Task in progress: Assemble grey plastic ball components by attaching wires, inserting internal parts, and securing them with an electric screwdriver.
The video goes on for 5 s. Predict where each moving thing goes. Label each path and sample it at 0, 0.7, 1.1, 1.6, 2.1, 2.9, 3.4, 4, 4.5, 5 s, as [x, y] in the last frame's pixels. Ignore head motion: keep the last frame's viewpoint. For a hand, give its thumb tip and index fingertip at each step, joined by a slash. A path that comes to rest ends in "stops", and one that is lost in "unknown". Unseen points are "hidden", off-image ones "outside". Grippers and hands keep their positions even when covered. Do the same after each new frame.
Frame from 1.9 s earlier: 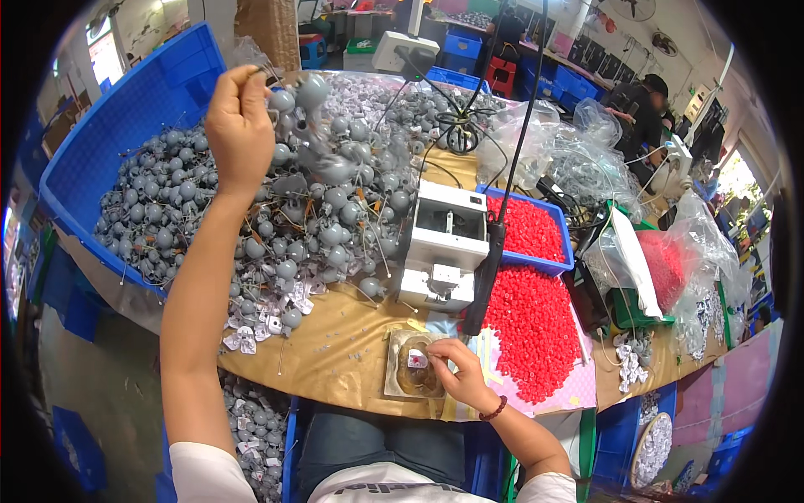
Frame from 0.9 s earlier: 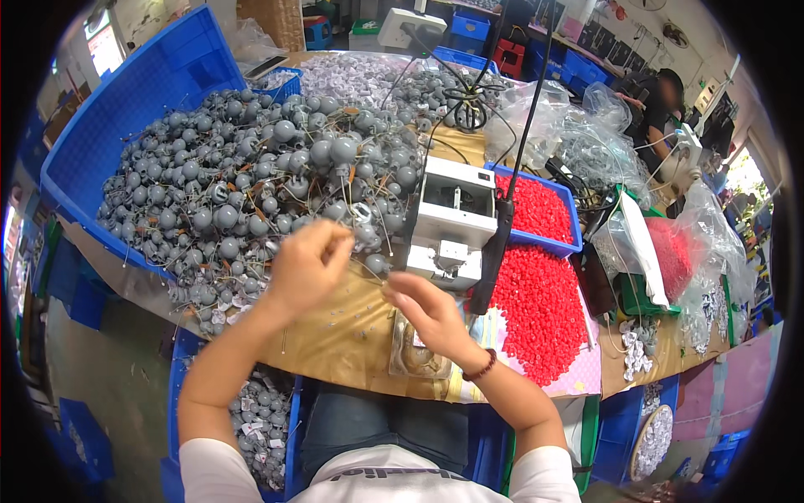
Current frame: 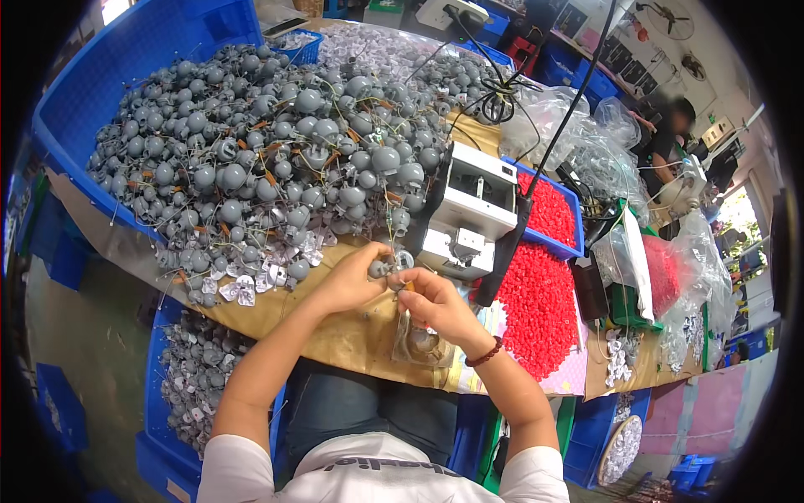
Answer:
grey ball assembly with wires: [383, 268] [372, 265] [417, 257] [371, 262] [365, 263] [394, 275] [362, 255] [360, 255] [366, 256] [376, 248]
grey ball assembly with wires: hidden hidden hidden hidden hidden hidden [364, 305] [358, 290] [351, 293] [350, 292]
left hand: [387, 281]/[383, 254] [367, 286]/[371, 273] [349, 272]/[360, 241] [384, 282]/[383, 245] [364, 275]/[368, 255] [381, 284]/[387, 257] [343, 219]/[371, 239] [346, 223]/[373, 238] [365, 220]/[381, 236] [365, 261]/[393, 245]
right hand: [402, 294]/[393, 285] [378, 283]/[386, 253] [418, 246]/[391, 270] [409, 277]/[394, 272] [404, 267]/[385, 240] [417, 265]/[404, 284] [402, 254]/[392, 259] [388, 263]/[389, 242] [409, 264]/[386, 249] [412, 246]/[400, 222]

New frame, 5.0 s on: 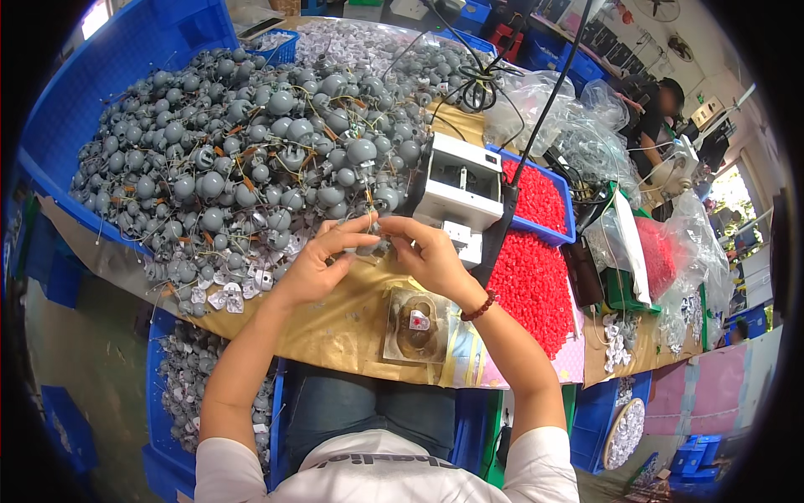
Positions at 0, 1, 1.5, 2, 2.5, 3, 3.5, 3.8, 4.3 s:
grey ball assembly with wires: [358, 248] [345, 258] [342, 260] [343, 255] [394, 360] [392, 359] [451, 331] [461, 315] [423, 312]
left hand: [348, 261]/[374, 244] [356, 270]/[354, 243] [353, 267]/[343, 252] [352, 273]/[353, 245] [409, 369]/[403, 348] [398, 362]/[404, 340] [403, 343]/[415, 322] stops
right hand: [395, 242]/[380, 219] [401, 252]/[394, 230] [393, 267]/[385, 251] [412, 275]/[404, 260] [436, 336]/[423, 320] [426, 349]/[417, 324] [459, 342]/[457, 318] [451, 322]/[461, 305] [421, 323]/[425, 301]

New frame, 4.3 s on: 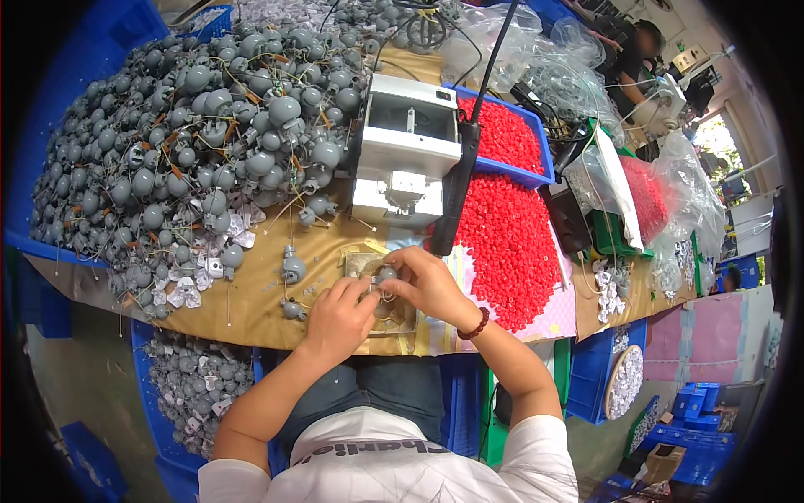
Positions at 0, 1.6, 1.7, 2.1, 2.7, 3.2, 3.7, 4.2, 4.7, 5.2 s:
black electric screwdriver: [457, 185] [441, 118] [440, 123] [437, 210] [446, 249] [435, 248] [462, 195] [457, 190] stops
left hand: [366, 312]/[374, 294] [377, 296]/[374, 277] [376, 295]/[374, 277] [377, 295]/[375, 273] [377, 296]/[373, 279] [377, 295]/[372, 274] [378, 298]/[376, 278] [373, 309]/[375, 287] [230, 294]/[231, 279] [257, 303]/[262, 291]
right hand: [384, 289]/[386, 264] [397, 134]/[416, 127] [395, 147]/[416, 130] [381, 241]/[406, 183] [383, 275]/[403, 222] [376, 276]/[388, 259] [436, 240]/[454, 213] [385, 249]/[380, 239] [472, 252]/[471, 241] [470, 249]/[474, 248]

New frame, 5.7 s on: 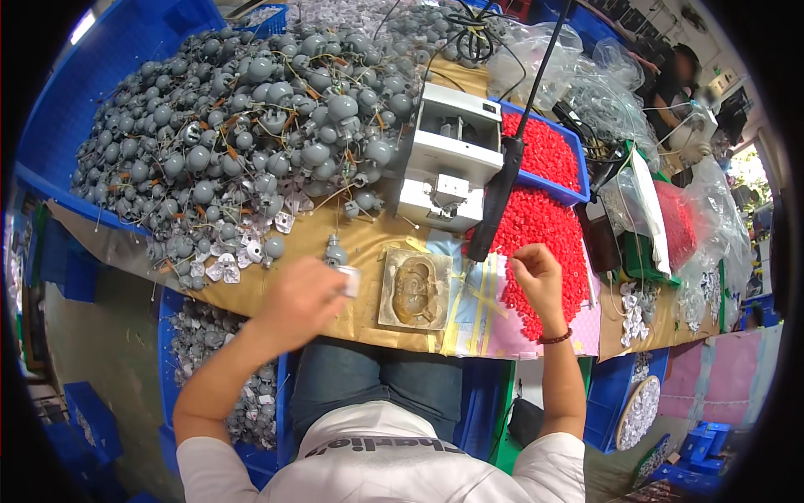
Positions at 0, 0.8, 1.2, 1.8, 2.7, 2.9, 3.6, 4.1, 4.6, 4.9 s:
black electric screwdriver: [498, 196] [498, 196] [498, 196] [498, 196] [498, 196] [498, 196] [498, 196] [498, 196] [569, 203] [526, 126]
grey ball assembly with wires: [335, 255] [331, 258] [413, 303] [387, 320] [403, 293] [455, 297] [423, 276] [423, 280] stops
small white plastic plate: [348, 280] [411, 283] [418, 288] [413, 282] [415, 280] [415, 283] hidden hidden hidden hidden
left hand: [337, 299]/[346, 283] [317, 270]/[334, 259] [384, 295]/[374, 294] [396, 323]/[397, 311] [395, 310]/[413, 286] [396, 310]/[414, 286] [395, 304]/[408, 288] [410, 291]/[416, 271] stops
right hand: [508, 265]/[512, 260] [417, 299]/[416, 285] [396, 315]/[401, 273] [426, 301]/[416, 285] [442, 305]/[430, 287] [464, 307]/[461, 286] [424, 289]/[425, 264] [430, 268]/[441, 236] [510, 194]/[560, 170] [470, 135]/[502, 104]

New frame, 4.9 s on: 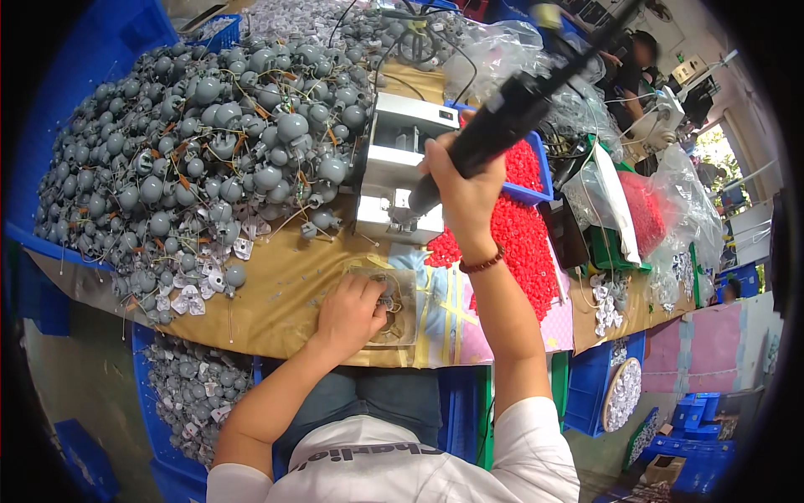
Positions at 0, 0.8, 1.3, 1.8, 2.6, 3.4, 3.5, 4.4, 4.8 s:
black electric screwdriver: [487, 135] [450, 232] [447, 260] [439, 271] [457, 204] stops
grey ball assembly with wires: hidden hidden hidden hidden hidden [294, 125] [294, 125] [294, 125] [283, 143]
left hand: [380, 308]/[381, 289] [377, 307]/[381, 287] [377, 309]/[377, 291] [376, 306]/[375, 289] [379, 310]/[380, 295] [249, 265]/[247, 257] [250, 255]/[248, 248] [377, 312]/[385, 295] [284, 160]/[319, 132]
right hand: [428, 149]/[461, 114] [390, 261]/[412, 228] [384, 285]/[403, 257] [379, 288]/[389, 274] [389, 268]/[391, 261] [481, 268]/[481, 260] [479, 268]/[479, 261] [418, 298]/[418, 289] [385, 312]/[385, 307]

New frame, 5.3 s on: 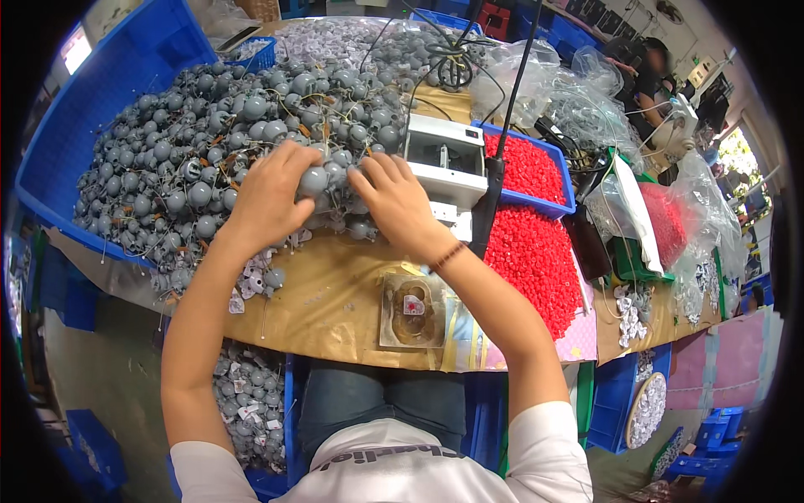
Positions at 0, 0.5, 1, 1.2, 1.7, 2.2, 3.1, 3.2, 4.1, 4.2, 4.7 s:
grey ball assembly with wires: [313, 181] [293, 159] [319, 151] [315, 166] [309, 208] [312, 177] [315, 364] [304, 394] [388, 353] [390, 352] hidden
grey ball assembly with wires: hidden [350, 150] [300, 207] [321, 239] [396, 238] [366, 162] [332, 225] [320, 243] stops
left hand: [301, 196]/[310, 164] [302, 177]/[288, 132] [326, 167]/[319, 135] [323, 184]/[318, 151] [311, 223]/[306, 190] [291, 178]/[324, 173] [303, 387]/[319, 335] [293, 415]/[315, 363] [397, 364]/[396, 338] [397, 364]/[398, 338] [387, 342]/[395, 318]
right hand: [370, 203]/[355, 180] [402, 169]/[383, 141] [325, 240]/[333, 200] [339, 273]/[340, 231] [442, 250]/[400, 225] [401, 158]/[374, 156] [347, 227]/[350, 209] [334, 240]/[336, 215] [425, 322]/[415, 308] [426, 323]/[416, 309] [423, 329]/[416, 317]

